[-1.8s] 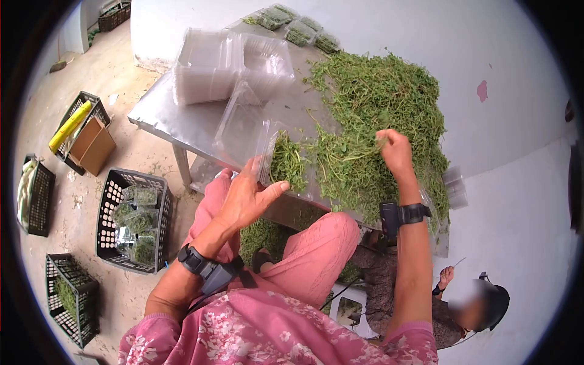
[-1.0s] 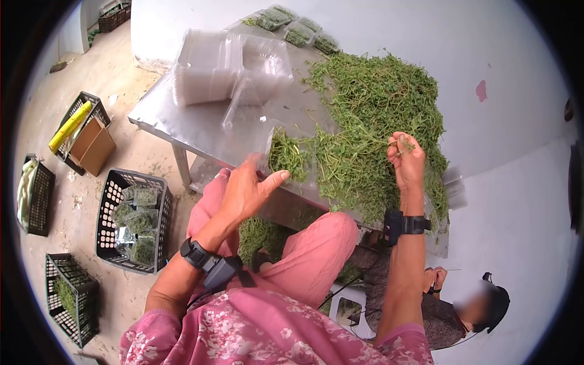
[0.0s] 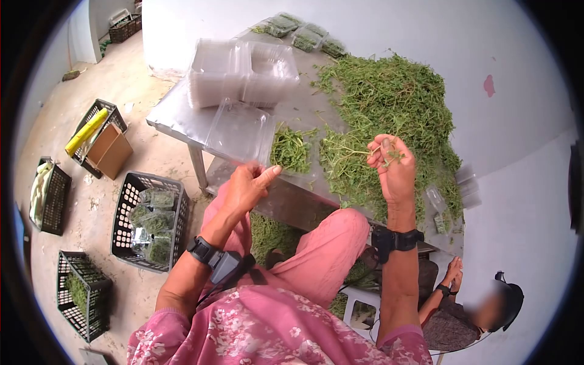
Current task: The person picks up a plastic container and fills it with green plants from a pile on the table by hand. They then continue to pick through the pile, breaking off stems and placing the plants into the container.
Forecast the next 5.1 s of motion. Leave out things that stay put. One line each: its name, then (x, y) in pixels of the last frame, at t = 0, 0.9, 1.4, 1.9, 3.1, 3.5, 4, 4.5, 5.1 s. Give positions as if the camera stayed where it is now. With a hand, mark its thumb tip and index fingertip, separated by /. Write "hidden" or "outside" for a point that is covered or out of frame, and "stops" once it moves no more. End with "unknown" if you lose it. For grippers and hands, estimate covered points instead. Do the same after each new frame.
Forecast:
green plant sprig: (365, 152) (302, 194) (305, 228) (260, 149) hidden hidden hidden hidden hidden
green plant sprig: hidden hidden hidden hidden hidden hidden (381, 146) (307, 130) hidden
left hand: (276, 169)/(267, 180) (283, 185)/(295, 183) (296, 218)/(307, 211) (270, 160)/(265, 165) (290, 150)/(292, 151) (290, 154)/(292, 154) (302, 152)/(302, 149) (267, 144)/(268, 139) (294, 147)/(294, 144)
right hand: (384, 140)/(375, 138) (322, 185)/(311, 181) (353, 152)/(344, 150) (312, 140)/(318, 128) (365, 165)/(365, 155) (353, 167)/(347, 160) (386, 138)/(385, 136) (323, 129)/(319, 122) (353, 149)/(352, 148)

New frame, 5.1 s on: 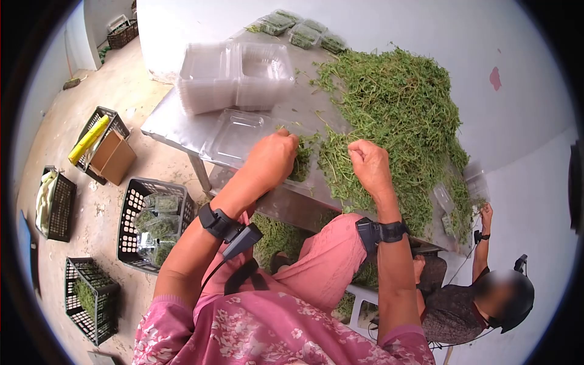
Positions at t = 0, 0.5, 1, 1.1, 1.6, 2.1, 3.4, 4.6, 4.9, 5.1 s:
green plant sprig: hidden hidden (360, 146) (363, 143) (304, 122) (295, 144) hidden hidden hidden hidden
left hand: (290, 152)/(289, 149) (289, 155)/(293, 153) (289, 157)/(293, 154) (289, 155)/(291, 153) (271, 148)/(271, 141) (287, 154)/(289, 147) (287, 162)/(293, 150) (288, 160)/(290, 162) stops
right hand: (353, 152)/(352, 151) (337, 165)/(343, 165) (363, 149)/(363, 151) (367, 143)/(367, 145) (307, 136)/(308, 139) (297, 157)/(296, 156) (319, 153)/(328, 142) (378, 155)/(381, 149) (375, 160)/(372, 148) (376, 163)/(374, 156)

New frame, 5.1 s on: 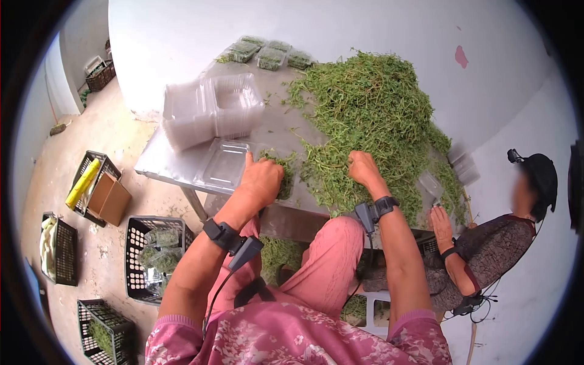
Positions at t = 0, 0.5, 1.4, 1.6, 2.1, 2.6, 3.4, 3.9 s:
green plant sprig: hidden hidden (344, 159) (357, 148) (337, 137) (297, 143) (306, 149) (296, 158)
left hand: (269, 179)/(273, 180) (271, 179)/(274, 180) (273, 179)/(276, 178) (274, 179)/(277, 177) (272, 181)/(275, 178) (266, 173)/(272, 170) (249, 145)/(252, 153) (264, 168)/(260, 160)
right hand: (354, 166)/(351, 160) (368, 139)/(367, 131) (348, 164)/(347, 160) (358, 144)/(360, 145) (344, 131)/(343, 132) (301, 142)/(299, 142) (309, 149)/(305, 144) (302, 156)/(302, 152)

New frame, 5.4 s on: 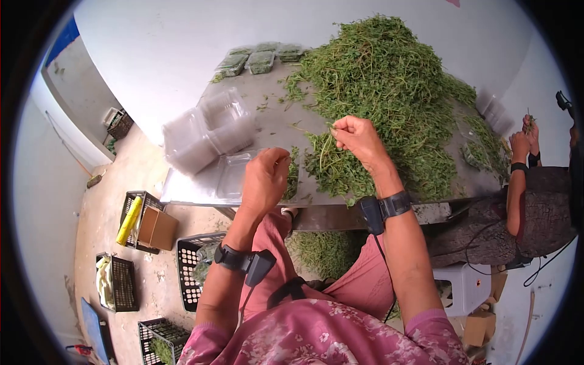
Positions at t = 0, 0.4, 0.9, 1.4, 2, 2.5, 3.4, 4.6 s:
green plant sprig: (324, 143) (285, 154) (274, 169) hidden hidden hidden hidden hidden
green plant sprig: hidden hidden hidden hidden hidden (326, 163) (284, 157) hidden
left hand: (287, 160)/(284, 154) (288, 162)/(287, 164) (268, 177)/(265, 166) (271, 179)/(272, 175) (271, 176)/(271, 175) (280, 184)/(275, 183) (279, 171)/(279, 164) (287, 183)/(279, 174)
right hand: (332, 131)/(331, 131) (285, 149)/(284, 147) (300, 143)/(298, 142) (339, 159)/(335, 157) (336, 162)/(339, 160) (338, 167)/(338, 166) (287, 167)/(289, 163) (350, 129)/(354, 126)

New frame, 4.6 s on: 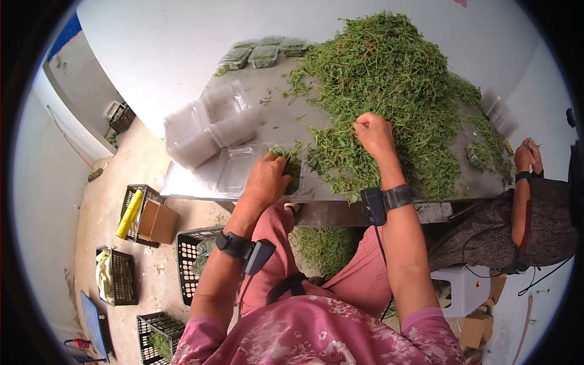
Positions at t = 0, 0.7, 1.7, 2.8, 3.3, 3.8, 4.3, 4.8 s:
green plant sprig: hidden (354, 138) (314, 136) (292, 135) (285, 137) (283, 145) (276, 145) (238, 145)
left hand: (289, 179)/(281, 169) (288, 179)/(283, 167) (304, 140)/(300, 138) (292, 152)/(293, 156) (282, 149)/(285, 152) (284, 150)/(287, 151) (269, 145)/(272, 149) (236, 143)/(238, 149)
right hand: (354, 124)/(359, 122) (360, 136)/(359, 130) (324, 135)/(321, 131) (292, 145)/(291, 149) (288, 148)/(289, 153) (286, 157)/(290, 161) (287, 146)/(289, 153) (312, 127)/(308, 132)

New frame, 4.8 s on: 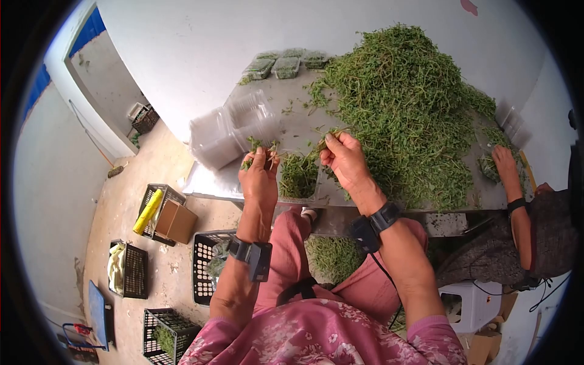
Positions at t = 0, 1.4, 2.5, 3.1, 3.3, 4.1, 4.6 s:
green plant sprig: (260, 149) (297, 160) hidden hidden hidden hidden hidden
green plant sprig: hidden hidden hidden hidden hidden (359, 143) (340, 143)
left hand: (259, 147)/(260, 152) (290, 174)/(292, 171) (294, 169)/(292, 159) (301, 181)/(301, 180) (301, 181)/(301, 180) (306, 178)/(301, 177) (305, 178)/(299, 173)
right hand: (328, 135)/(325, 140) (303, 166)/(304, 163) (316, 145)/(316, 142) (372, 131)/(373, 129) (358, 149)/(364, 140) (362, 140)/(368, 145) (350, 126)/(350, 135)

